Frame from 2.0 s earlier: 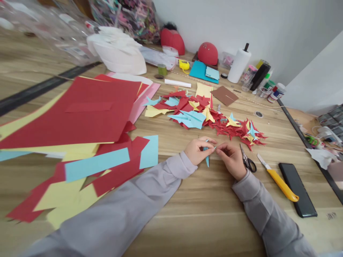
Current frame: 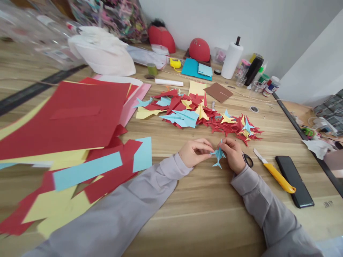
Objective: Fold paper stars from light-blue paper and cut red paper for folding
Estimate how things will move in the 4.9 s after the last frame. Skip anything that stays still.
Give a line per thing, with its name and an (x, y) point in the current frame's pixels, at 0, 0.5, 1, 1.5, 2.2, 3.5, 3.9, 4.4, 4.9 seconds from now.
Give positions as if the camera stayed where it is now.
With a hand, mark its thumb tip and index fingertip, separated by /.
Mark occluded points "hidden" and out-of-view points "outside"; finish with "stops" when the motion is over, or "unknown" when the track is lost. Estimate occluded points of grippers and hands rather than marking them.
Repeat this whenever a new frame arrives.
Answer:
light-blue folded paper star: (218, 156) (218, 155) (216, 154) (213, 149) (213, 146) (206, 140) stops
left hand: (214, 156)/(215, 153) (215, 154)/(214, 152) (213, 160)/(218, 139) (215, 156)/(220, 152) (213, 154)/(222, 149) (210, 148)/(213, 144) (211, 145)/(210, 143) (210, 145)/(208, 143) (210, 145)/(208, 142)
right hand: (219, 144)/(221, 149) (219, 143)/(221, 149) (218, 142)/(220, 147) (216, 143)/(215, 146) (218, 141)/(216, 143) (212, 147)/(213, 148) (211, 148)/(212, 148) (210, 150)/(209, 150) (209, 151)/(208, 151)

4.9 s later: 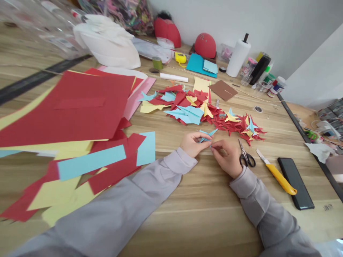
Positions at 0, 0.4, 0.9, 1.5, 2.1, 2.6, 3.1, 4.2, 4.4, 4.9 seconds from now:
right hand: (213, 149)/(211, 149) (213, 149)/(211, 150) (212, 146)/(213, 146) (214, 146)/(219, 143) (216, 145)/(216, 141) (215, 146)/(211, 148) stops

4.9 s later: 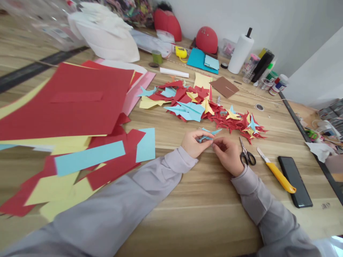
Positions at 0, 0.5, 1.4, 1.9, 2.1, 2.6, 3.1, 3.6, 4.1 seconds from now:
right hand: (212, 145)/(212, 145) (213, 146)/(213, 149) (212, 144)/(211, 144) (212, 145)/(213, 144) (212, 145)/(213, 142) (212, 144)/(214, 146) (214, 144)/(217, 144) (215, 143)/(217, 139) (214, 143)/(216, 138)

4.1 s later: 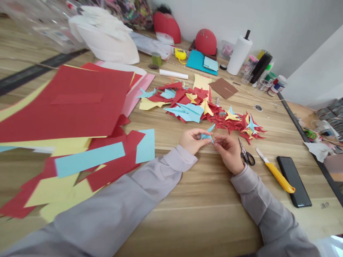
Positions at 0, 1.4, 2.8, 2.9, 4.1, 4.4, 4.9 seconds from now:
light-blue folded paper star: (208, 134) (214, 142) (213, 141) (213, 139) (215, 140) stops
right hand: (214, 144)/(215, 139) (224, 136)/(224, 140) (226, 136)/(226, 141) (222, 140)/(223, 142) (220, 143)/(218, 143) stops

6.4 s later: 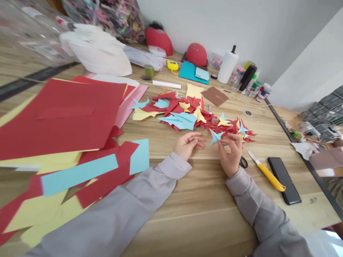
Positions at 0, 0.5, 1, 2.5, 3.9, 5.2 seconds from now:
light-blue folded paper star: (217, 137) (223, 136) (245, 129) (240, 127) stops
large red paper sheet: (63, 119) (63, 119) (63, 119) (63, 119) (57, 116) (193, 202)
left hand: (201, 140)/(201, 135) (203, 141)/(203, 138) (204, 142)/(204, 139) (181, 127)/(183, 126) (94, 117)/(86, 126) (175, 187)/(192, 180)
right hand: (221, 143)/(220, 142) (227, 141)/(227, 141) (250, 132)/(250, 133) (206, 156)/(206, 157) (206, 155)/(206, 156) (224, 189)/(213, 181)

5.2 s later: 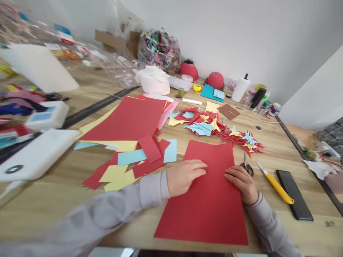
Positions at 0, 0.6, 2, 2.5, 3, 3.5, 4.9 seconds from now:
large red paper sheet: (206, 189) (212, 192) (214, 158) (214, 159) (213, 163) (212, 162) (211, 167)
right hand: (231, 185)/(223, 176) (229, 192)/(225, 179) (238, 175)/(231, 173) (235, 174)/(237, 169) (234, 176)/(233, 172) (234, 175)/(234, 171) (235, 175)/(233, 174)

